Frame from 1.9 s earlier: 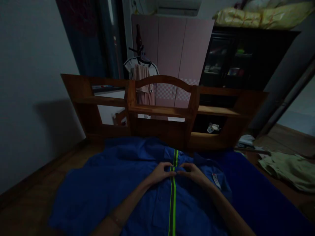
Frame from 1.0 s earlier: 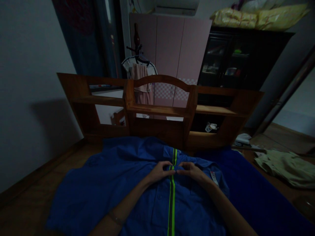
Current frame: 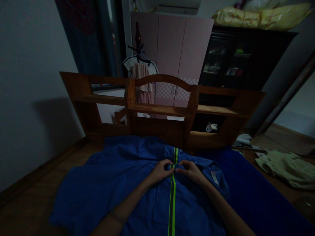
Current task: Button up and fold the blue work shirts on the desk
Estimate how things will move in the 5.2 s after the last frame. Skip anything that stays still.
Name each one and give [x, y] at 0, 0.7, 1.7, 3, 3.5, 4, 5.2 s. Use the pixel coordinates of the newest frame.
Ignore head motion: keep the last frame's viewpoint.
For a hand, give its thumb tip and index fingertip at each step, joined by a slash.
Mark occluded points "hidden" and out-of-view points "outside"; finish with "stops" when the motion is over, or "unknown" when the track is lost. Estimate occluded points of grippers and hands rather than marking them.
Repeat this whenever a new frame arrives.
blue work shirt with neon stripes: [148, 191] [147, 190] [152, 190] [150, 198] stops
left hand: [174, 169]/[175, 166] [175, 169]/[175, 166] [162, 166]/[161, 164] [160, 174]/[161, 172] [160, 175]/[162, 172] [160, 178]/[162, 176] [163, 170]/[163, 167]
right hand: [177, 170]/[178, 168] [177, 168]/[179, 166] [187, 161]/[187, 161] [164, 175]/[165, 173] [164, 175]/[164, 174] [165, 178]/[164, 176] [165, 173]/[167, 171]

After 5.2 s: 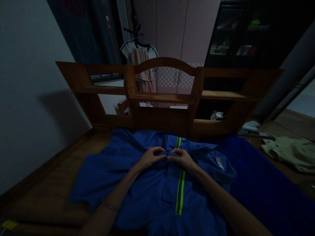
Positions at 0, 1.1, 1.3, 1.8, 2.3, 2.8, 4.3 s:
blue work shirt with neon stripes: [155, 180] [155, 180] [156, 179] [162, 175] stops
left hand: [166, 156]/[167, 153] [166, 157]/[169, 147] [167, 156]/[167, 151] [161, 155]/[157, 153] [163, 158]/[163, 159] [159, 156]/[162, 153] [161, 159]/[163, 156]
right hand: [169, 158]/[171, 157] [169, 155]/[170, 151] [171, 154]/[170, 149] [184, 156]/[184, 156] [175, 156]/[172, 144] [169, 160]/[166, 158] [170, 160]/[167, 157]

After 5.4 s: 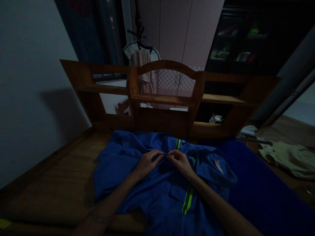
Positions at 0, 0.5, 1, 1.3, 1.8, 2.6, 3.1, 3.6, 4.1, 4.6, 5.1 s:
left hand: [163, 157]/[166, 156] [162, 153]/[163, 151] [156, 149]/[156, 145] [159, 153]/[157, 146] [163, 160]/[161, 154] [165, 160]/[164, 156] [162, 158]/[164, 157] [161, 159]/[164, 157] [162, 159]/[164, 158] [164, 161]/[165, 158] [163, 158]/[165, 155]
right hand: [169, 155]/[168, 156] [169, 155]/[168, 154] [179, 147]/[179, 147] [189, 141]/[187, 140] [179, 153]/[175, 142] [169, 158]/[168, 156] [171, 159]/[168, 158] [171, 159]/[168, 157] [170, 159]/[167, 157] [170, 160]/[169, 159] [168, 159]/[168, 156]

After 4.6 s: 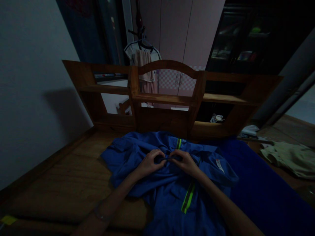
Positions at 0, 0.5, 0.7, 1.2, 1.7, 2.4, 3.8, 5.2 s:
left hand: [165, 161]/[166, 158] [164, 157]/[166, 155] [165, 157]/[168, 154] [164, 154]/[163, 151] [163, 154]/[163, 151] [163, 154]/[162, 148] [164, 155]/[166, 152] [167, 160]/[166, 156]
right hand: [171, 160]/[170, 158] [169, 158]/[169, 156] [169, 157]/[170, 155] [168, 157]/[166, 153] [169, 157]/[166, 152] [182, 147]/[181, 148] [173, 153]/[173, 149] [172, 158]/[171, 156]

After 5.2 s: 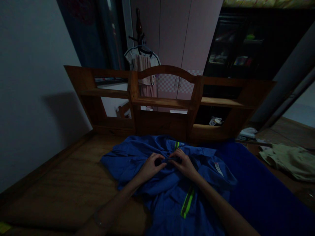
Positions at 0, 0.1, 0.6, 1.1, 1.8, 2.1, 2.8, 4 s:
left hand: [166, 164]/[165, 159] [166, 164]/[166, 160] [166, 164]/[165, 160] [165, 163]/[165, 160] [166, 163]/[166, 159] [166, 163]/[165, 159] [164, 159]/[167, 157] [129, 144]/[131, 143]
right hand: [171, 161]/[170, 159] [170, 161]/[170, 159] [170, 162]/[170, 160] [169, 165]/[171, 160] [170, 164]/[171, 162] [171, 162]/[170, 161] [173, 157]/[172, 155] [182, 175]/[180, 153]

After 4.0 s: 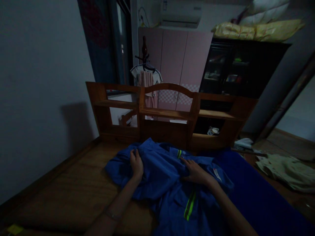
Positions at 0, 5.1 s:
blue work shirt with neon stripes: [170, 182] [93, 167]
dark royal blue work shirt: [256, 194] [212, 135]
left hand: [136, 150]/[137, 149] [139, 115]/[135, 117]

